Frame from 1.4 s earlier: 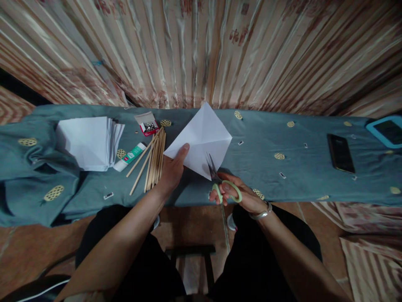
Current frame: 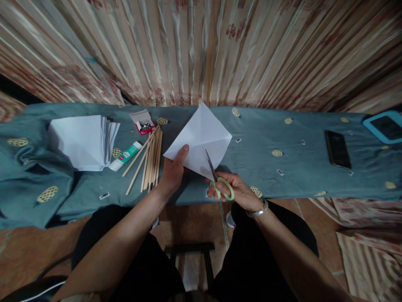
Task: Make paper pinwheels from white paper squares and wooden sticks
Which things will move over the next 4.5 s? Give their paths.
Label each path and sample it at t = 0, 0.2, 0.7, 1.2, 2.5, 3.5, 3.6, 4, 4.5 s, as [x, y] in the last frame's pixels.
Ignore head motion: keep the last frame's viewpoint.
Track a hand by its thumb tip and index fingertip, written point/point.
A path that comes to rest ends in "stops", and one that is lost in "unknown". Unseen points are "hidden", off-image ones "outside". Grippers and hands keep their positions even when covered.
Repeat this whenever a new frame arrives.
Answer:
creased white paper square: [201, 143] [200, 143] [201, 142] [200, 143] [201, 143] [212, 170] [214, 176] [222, 150] [195, 148]
green-handled scissors: [216, 178] [215, 178] [214, 178] [214, 177] [214, 178] [252, 158] [245, 159] [255, 152] [227, 155]
left hand: [189, 145]/[185, 141] [189, 145]/[185, 141] [188, 145]/[184, 141] [189, 145]/[183, 140] [189, 147]/[184, 141] [204, 160]/[201, 157] [207, 164]/[204, 163] [197, 149]/[209, 154] [204, 158]/[198, 151]
right hand: [214, 184]/[209, 187] [214, 183]/[208, 186] [211, 184]/[208, 187] [210, 185]/[209, 187] [208, 185]/[214, 191] [241, 166]/[239, 159] [233, 171]/[234, 164] [239, 157]/[240, 156] [213, 161]/[218, 156]

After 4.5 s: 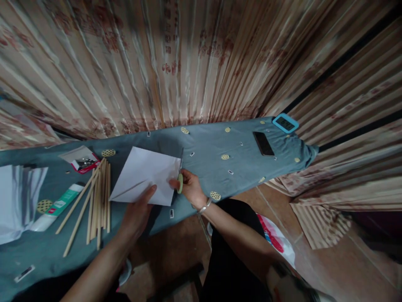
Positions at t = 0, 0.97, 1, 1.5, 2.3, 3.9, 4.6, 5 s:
creased white paper square: [148, 176] [132, 166] [130, 166] [129, 163] [133, 164] hidden [136, 164] [139, 164]
green-handled scissors: [180, 174] [174, 194] [173, 197] [167, 208] [166, 207] [169, 201] [172, 208] [171, 210]
left hand: [158, 184]/[153, 177] [140, 178]/[129, 167] [138, 177]/[127, 166] [139, 177]/[128, 165] [143, 178]/[131, 164] unknown
right hand: [166, 184]/[173, 177] [167, 200]/[165, 199] [167, 203]/[165, 202] [160, 220]/[163, 217] [159, 219]/[162, 217] [160, 219]/[165, 214] [163, 224]/[165, 217] [161, 224]/[163, 219]

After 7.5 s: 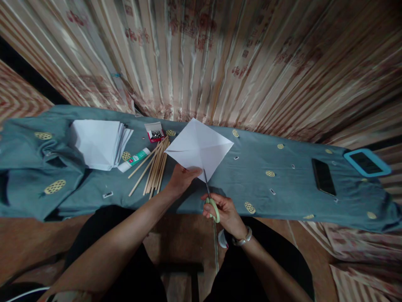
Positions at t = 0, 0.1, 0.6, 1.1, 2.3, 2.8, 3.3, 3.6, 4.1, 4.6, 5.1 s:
creased white paper square: [200, 148] [200, 149] [202, 149] [201, 150] [203, 152] [202, 152] [201, 153] [203, 154] [203, 155] stops

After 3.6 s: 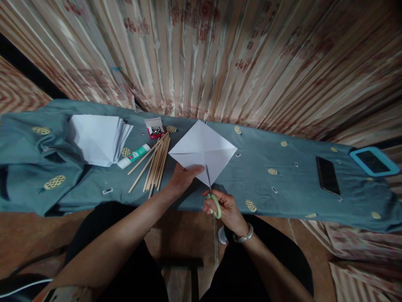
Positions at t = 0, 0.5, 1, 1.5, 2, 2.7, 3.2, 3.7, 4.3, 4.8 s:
creased white paper square: [203, 151] [204, 152] [205, 153] [206, 155] [207, 156] stops
left hand: [206, 168]/[202, 163] [207, 169]/[202, 162] [207, 171]/[203, 165] [207, 173]/[202, 166] [208, 174]/[203, 168] [208, 174]/[204, 171] stops

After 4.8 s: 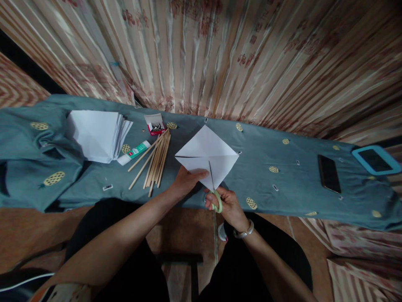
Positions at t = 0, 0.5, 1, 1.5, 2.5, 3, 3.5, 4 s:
creased white paper square: [207, 156] [197, 144] [215, 163] [216, 163] [201, 155] [193, 144] stops
green-handled scissors: [214, 190] [218, 195] [261, 169] [248, 168] [230, 164] [227, 179] [225, 189] [224, 190]
left hand: [209, 173]/[205, 170] [200, 160]/[195, 151] [206, 177]/[205, 170] [205, 161]/[210, 165] [208, 172]/[205, 162] [202, 164]/[198, 156] [203, 163]/[197, 153] [203, 165]/[198, 152]
right hand: [204, 197]/[203, 198] [218, 205]/[211, 203] [252, 172]/[248, 169] [234, 174]/[237, 169] [218, 167]/[221, 165] [225, 180]/[216, 184] [224, 197]/[215, 199] [222, 196]/[214, 199]

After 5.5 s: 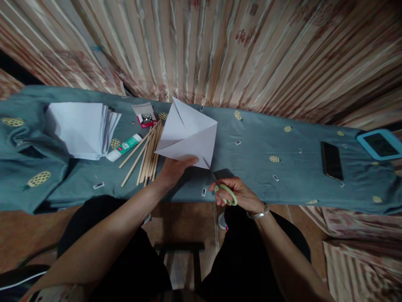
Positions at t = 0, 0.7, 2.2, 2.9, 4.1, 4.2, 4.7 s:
creased white paper square: [189, 135] [190, 136] [194, 142] [194, 142] [198, 147] stops
left hand: [198, 159]/[194, 146] [199, 160]/[194, 150] [203, 166]/[197, 162] [203, 166]/[198, 164] [206, 170]/[201, 170] stops

